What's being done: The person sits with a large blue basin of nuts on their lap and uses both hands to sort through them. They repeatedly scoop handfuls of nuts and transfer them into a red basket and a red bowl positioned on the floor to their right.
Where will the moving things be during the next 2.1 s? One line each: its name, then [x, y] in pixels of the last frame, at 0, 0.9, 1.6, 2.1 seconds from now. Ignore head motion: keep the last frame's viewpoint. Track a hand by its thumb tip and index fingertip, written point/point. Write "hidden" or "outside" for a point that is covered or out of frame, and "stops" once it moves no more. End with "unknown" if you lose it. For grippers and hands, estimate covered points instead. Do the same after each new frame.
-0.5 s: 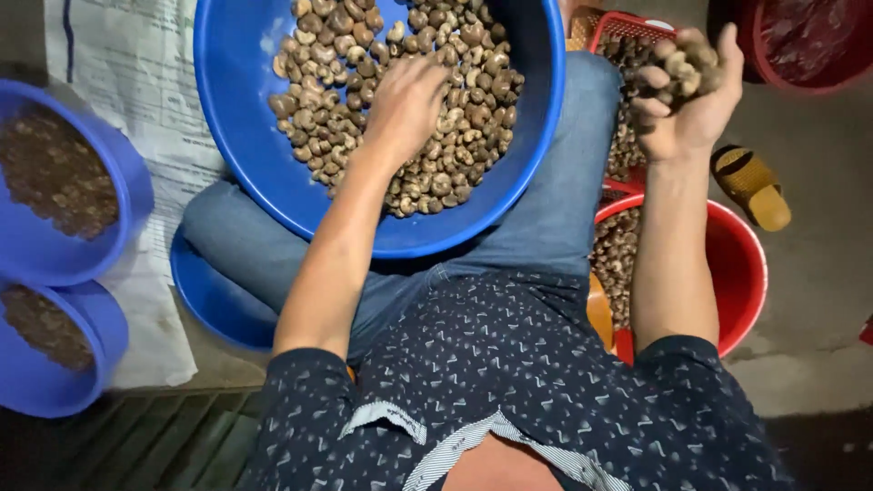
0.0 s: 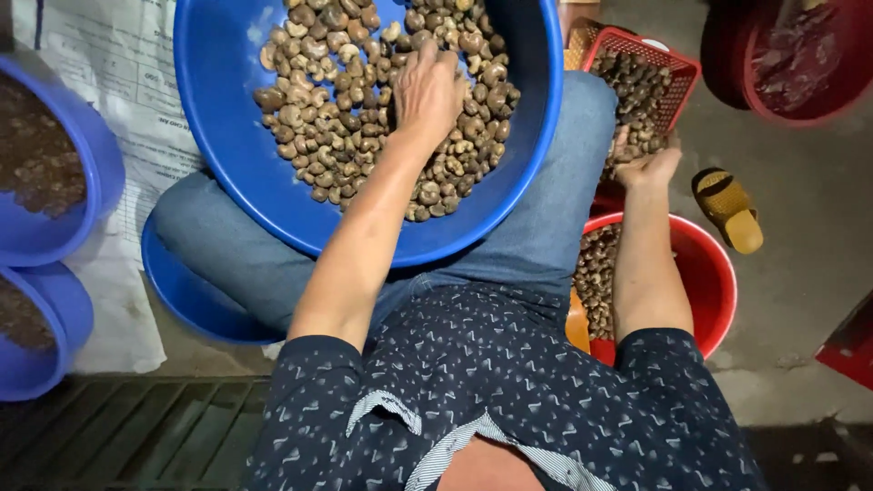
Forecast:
left hand: [458, 79]/[451, 71] [312, 50]/[321, 49] [318, 32]/[326, 37] [310, 35]/[326, 41]
right hand: [673, 130]/[648, 114] [373, 53]/[387, 47] [329, 54]/[324, 53] [356, 9]/outside

